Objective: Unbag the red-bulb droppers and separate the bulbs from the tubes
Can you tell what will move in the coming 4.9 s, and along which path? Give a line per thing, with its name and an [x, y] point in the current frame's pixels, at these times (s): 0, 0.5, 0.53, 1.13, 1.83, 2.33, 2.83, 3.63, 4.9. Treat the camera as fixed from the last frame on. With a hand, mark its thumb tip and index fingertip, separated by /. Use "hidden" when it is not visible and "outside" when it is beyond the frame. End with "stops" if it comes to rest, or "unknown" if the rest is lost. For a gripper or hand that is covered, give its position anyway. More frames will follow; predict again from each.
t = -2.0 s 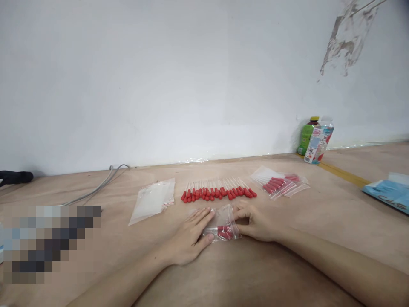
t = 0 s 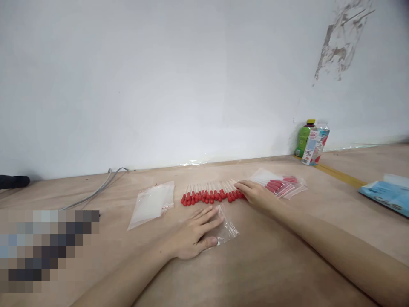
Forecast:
clear zip bag: [217, 226] [219, 229] [219, 229] [209, 236] [152, 201] [147, 206] stops
clear zip bag: [280, 182] [280, 182] [280, 182] [276, 183] [272, 173] [210, 241] [210, 233] [206, 239] [203, 240]
left hand: [216, 240]/[225, 218] [215, 243]/[222, 221] [215, 240]/[221, 220] [202, 220]/[198, 221] [150, 191]/[144, 186] [217, 254]/[222, 221] [212, 230]/[219, 214] [220, 223]/[226, 224] [219, 224]/[217, 227]
right hand: [242, 191]/[233, 188] [236, 243]/[222, 230] [236, 245]/[222, 232] [276, 180]/[282, 176] [281, 165]/[284, 167] [216, 216]/[221, 215] [219, 229]/[227, 212] [219, 232]/[226, 217] [228, 224]/[224, 231]

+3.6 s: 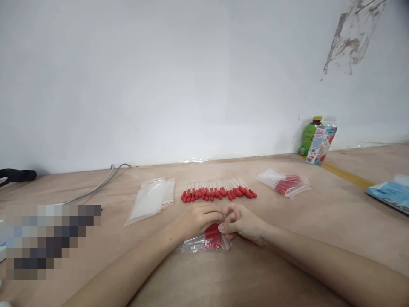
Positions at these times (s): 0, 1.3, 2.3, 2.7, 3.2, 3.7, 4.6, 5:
clear zip bag: [204, 237] [201, 237] [206, 229] [208, 226] [210, 224] [210, 224] [211, 224] [208, 227]
bunch of red-bulb droppers: hidden hidden [209, 223] [213, 220] [225, 212] [245, 184] [240, 191] [242, 189]
left hand: [220, 221]/[225, 222] [219, 222]/[216, 225] [203, 247]/[205, 212] [207, 243]/[210, 211] [206, 240]/[209, 212] stops
right hand: [218, 230]/[226, 215] [227, 222]/[224, 228] [219, 221]/[219, 224] [216, 222]/[214, 217] [230, 209]/[232, 206] [252, 177]/[250, 178] [233, 200]/[232, 198] [222, 238]/[224, 232]

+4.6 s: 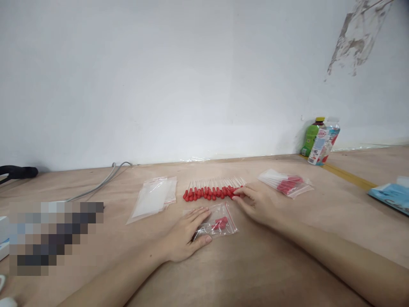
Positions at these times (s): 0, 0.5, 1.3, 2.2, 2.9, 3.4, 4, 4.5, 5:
clear zip bag: [213, 223] [211, 226] [211, 228] [207, 238] [203, 244] [154, 194] [146, 208] stops
clear zip bag: [286, 183] [286, 183] [286, 183] [286, 183] [284, 182] [290, 163] [210, 237] stops
bunch of red-bulb droppers: [215, 225] [215, 229] [247, 200] [250, 189] [249, 189] hidden hidden hidden hidden
left hand: [209, 239]/[212, 212] [210, 236]/[213, 213] [209, 245]/[213, 222] [214, 247]/[220, 221] [200, 222]/[197, 207] [156, 181]/[148, 175] [201, 213]/[206, 203] [222, 232]/[232, 222] [232, 223]/[237, 227]
right hand: [235, 199]/[234, 198] [224, 237]/[226, 231] [255, 194]/[251, 190] [254, 200]/[249, 185] [291, 181]/[290, 179] [292, 163]/[289, 161] [234, 245]/[218, 231] [239, 228]/[242, 234] [238, 230]/[241, 234]

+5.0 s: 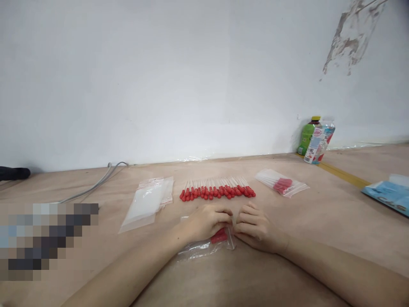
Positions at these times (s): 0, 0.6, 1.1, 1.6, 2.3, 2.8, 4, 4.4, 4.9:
clear zip bag: [206, 239] [205, 239] [203, 231] [211, 230] [211, 228] [213, 228] [213, 230] [212, 230] [216, 233]
bunch of red-bulb droppers: hidden hidden hidden [211, 224] [214, 223] [225, 213] [222, 188] [216, 188] [217, 188]
left hand: [228, 223]/[234, 226] [225, 222]/[226, 228] [210, 205]/[219, 211] [210, 246]/[210, 211] [212, 242]/[214, 213] [212, 242]/[214, 215] [212, 244]/[214, 217] [212, 244]/[214, 216] [214, 250]/[214, 216]
right hand: [235, 230]/[237, 234] [232, 226]/[232, 231] [232, 234]/[234, 235] [221, 226]/[224, 230] [220, 226]/[221, 222] [231, 213]/[234, 208] [218, 186]/[214, 187] [210, 193]/[210, 184] [236, 221]/[235, 223]

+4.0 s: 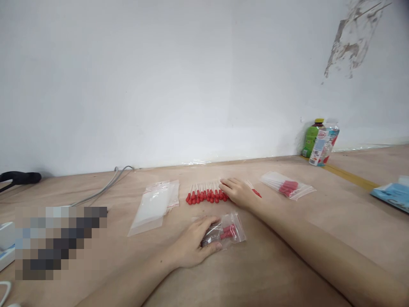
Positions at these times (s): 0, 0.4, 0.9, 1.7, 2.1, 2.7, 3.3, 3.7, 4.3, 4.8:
clear zip bag: [222, 232] [221, 232] [224, 235] [223, 237] [219, 237] [216, 235] [214, 241] [198, 220] [161, 198] [152, 205]
clear zip bag: [287, 186] [287, 186] [287, 186] [287, 186] [287, 186] [287, 186] [284, 184] [283, 183] [235, 211] [226, 232]
bunch of red-bulb droppers: [223, 234] [223, 234] [223, 234] [245, 216] [260, 170] [249, 188] [248, 191] hidden hidden hidden
left hand: [220, 247]/[221, 219] [221, 246]/[222, 219] [222, 253]/[221, 218] [219, 265]/[222, 222] [227, 273]/[239, 233] [226, 263]/[237, 238] [210, 228]/[203, 226] [192, 204]/[195, 193] [163, 199]/[158, 195] [218, 235]/[223, 213]
right hand: [224, 188]/[220, 190] [216, 195]/[216, 187] [243, 224]/[242, 226] [254, 217]/[250, 210] [269, 168]/[266, 163] [255, 185]/[247, 179] [282, 189]/[282, 190] [285, 186]/[284, 188] [248, 217]/[243, 220] [242, 254]/[227, 232]

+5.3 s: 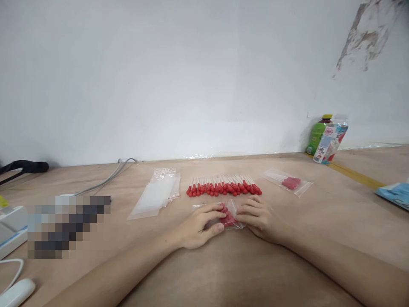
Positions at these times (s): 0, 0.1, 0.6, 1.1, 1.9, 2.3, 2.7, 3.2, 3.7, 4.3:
bunch of red-bulb droppers: hidden hidden hidden hidden hidden hidden hidden [217, 212] [220, 212] [233, 205]
left hand: [224, 228]/[231, 215] [227, 219]/[235, 210] [229, 211]/[241, 215] [232, 212]/[240, 217] [232, 215]/[233, 217] [232, 214]/[229, 218] [222, 201]/[227, 204] [218, 229]/[215, 198] [219, 230]/[220, 200] [218, 229]/[217, 202]
right hand: [242, 218]/[234, 221] [242, 219]/[233, 221] [241, 219]/[240, 220] [241, 218]/[241, 222] [241, 215]/[241, 221] [239, 214]/[238, 220] [239, 220]/[239, 222] [229, 212]/[229, 214] [227, 218]/[224, 212] [241, 201]/[239, 198]

